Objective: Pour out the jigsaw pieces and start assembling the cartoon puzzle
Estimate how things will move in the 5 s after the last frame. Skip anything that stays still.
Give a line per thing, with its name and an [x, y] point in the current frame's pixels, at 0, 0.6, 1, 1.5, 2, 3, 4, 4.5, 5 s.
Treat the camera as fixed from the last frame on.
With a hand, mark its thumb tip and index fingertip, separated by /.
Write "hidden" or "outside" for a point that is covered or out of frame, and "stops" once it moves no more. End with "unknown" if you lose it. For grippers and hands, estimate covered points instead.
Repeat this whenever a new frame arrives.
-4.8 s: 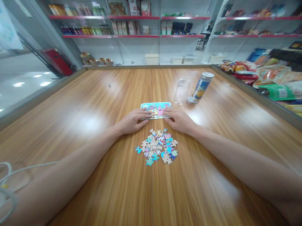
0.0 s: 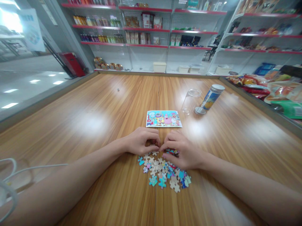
left hand: [158, 149]/[158, 148] [152, 150]/[156, 145] [151, 149]/[157, 145] [155, 151]/[156, 149] [153, 147]/[157, 146] [153, 144]/[155, 143] [157, 147]/[157, 147] [155, 147]/[158, 148] [152, 138]/[155, 138]
right hand: [165, 156]/[162, 153] [162, 153]/[161, 147] [164, 152]/[163, 148] [164, 155]/[164, 155] [170, 148]/[162, 147] [161, 152]/[161, 147] [166, 150]/[163, 151] [161, 174]/[154, 161] [161, 167]/[157, 160]

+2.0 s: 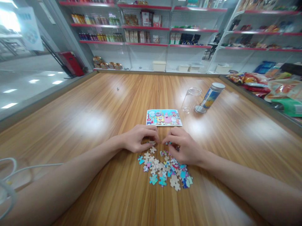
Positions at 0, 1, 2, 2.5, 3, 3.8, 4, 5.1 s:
left hand: [153, 145]/[158, 145] [153, 143]/[155, 142] [157, 146]/[157, 146] [155, 146]/[158, 146] [152, 137]/[155, 137] [154, 144]/[158, 146] [152, 145]/[156, 147] [154, 151]/[155, 149]
right hand: [170, 147]/[162, 146] [161, 151]/[161, 146] [166, 149]/[163, 150] [162, 173]/[155, 160] [161, 166]/[157, 159] [154, 171]/[158, 158] [155, 169]/[158, 157] [159, 149]/[159, 149]

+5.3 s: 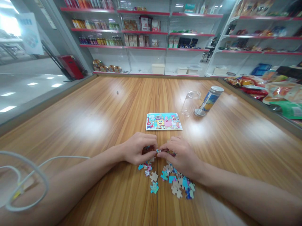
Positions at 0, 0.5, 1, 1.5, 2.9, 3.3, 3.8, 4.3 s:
left hand: [154, 154]/[154, 154] [152, 154]/[152, 153] [151, 154]/[154, 152] [147, 156]/[149, 153] [150, 161]/[152, 157] [151, 152]/[156, 149] [152, 155]/[157, 149] [151, 160]/[155, 151]
right hand: [159, 154]/[160, 153] [160, 155]/[158, 150] [164, 155]/[158, 152] [159, 157]/[158, 153] [163, 148]/[160, 149] [162, 154]/[160, 153] [159, 153]/[162, 154] [157, 166]/[154, 163]

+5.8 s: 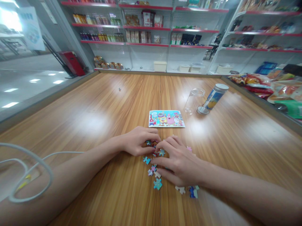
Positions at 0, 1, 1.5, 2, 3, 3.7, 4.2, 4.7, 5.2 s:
left hand: [155, 151]/[156, 148] [149, 172]/[158, 149] [149, 172]/[160, 148] [148, 171]/[161, 148] [148, 169]/[157, 149] [151, 164]/[155, 150] [150, 168]/[154, 151] [151, 162]/[154, 156] [151, 157]/[151, 156]
right hand: [158, 169]/[154, 163] [157, 179]/[156, 162] [158, 168]/[156, 164] [154, 171]/[157, 168] [156, 164]/[160, 166] [155, 170]/[155, 164] [154, 167]/[156, 164] [155, 162]/[157, 161] [160, 156]/[155, 156]

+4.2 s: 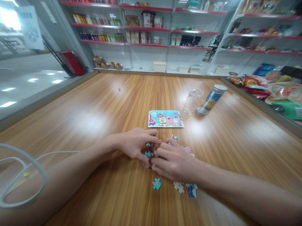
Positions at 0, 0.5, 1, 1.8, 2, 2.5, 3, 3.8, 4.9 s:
pile of jigsaw pieces: [164, 168] [164, 168] [166, 169] [170, 166] stops
left hand: [149, 168]/[154, 150] [150, 162]/[153, 156] [150, 157]/[151, 156] [158, 157]/[159, 153] [163, 168]/[172, 160] [165, 165]/[164, 162] [163, 160]/[165, 158] [163, 166]/[163, 157] [161, 160]/[164, 156]
right hand: [153, 166]/[155, 164] [155, 161]/[156, 161] [160, 156]/[155, 155] [177, 147]/[173, 150] [176, 155]/[172, 155] [178, 155]/[174, 155] [178, 155]/[175, 155] [171, 165]/[168, 159] [175, 162]/[171, 159]

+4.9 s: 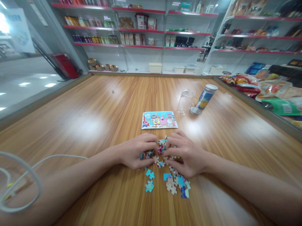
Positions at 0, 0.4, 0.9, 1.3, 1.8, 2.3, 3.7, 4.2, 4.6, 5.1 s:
left hand: [154, 162]/[157, 157] [156, 164]/[154, 158] [156, 164]/[154, 161] [155, 158]/[152, 159] [157, 166]/[158, 160] [157, 162]/[161, 152] [155, 151]/[164, 142] [158, 168]/[169, 162] [158, 180]/[165, 177] [158, 166]/[160, 164]
right hand: [169, 162]/[165, 160] [169, 162]/[167, 157] [167, 163]/[168, 157] [167, 158]/[169, 158] [176, 157]/[169, 154] [167, 159]/[168, 152] [166, 163]/[170, 158] [176, 163]/[174, 160] [170, 159]/[169, 157] [166, 173]/[166, 162]

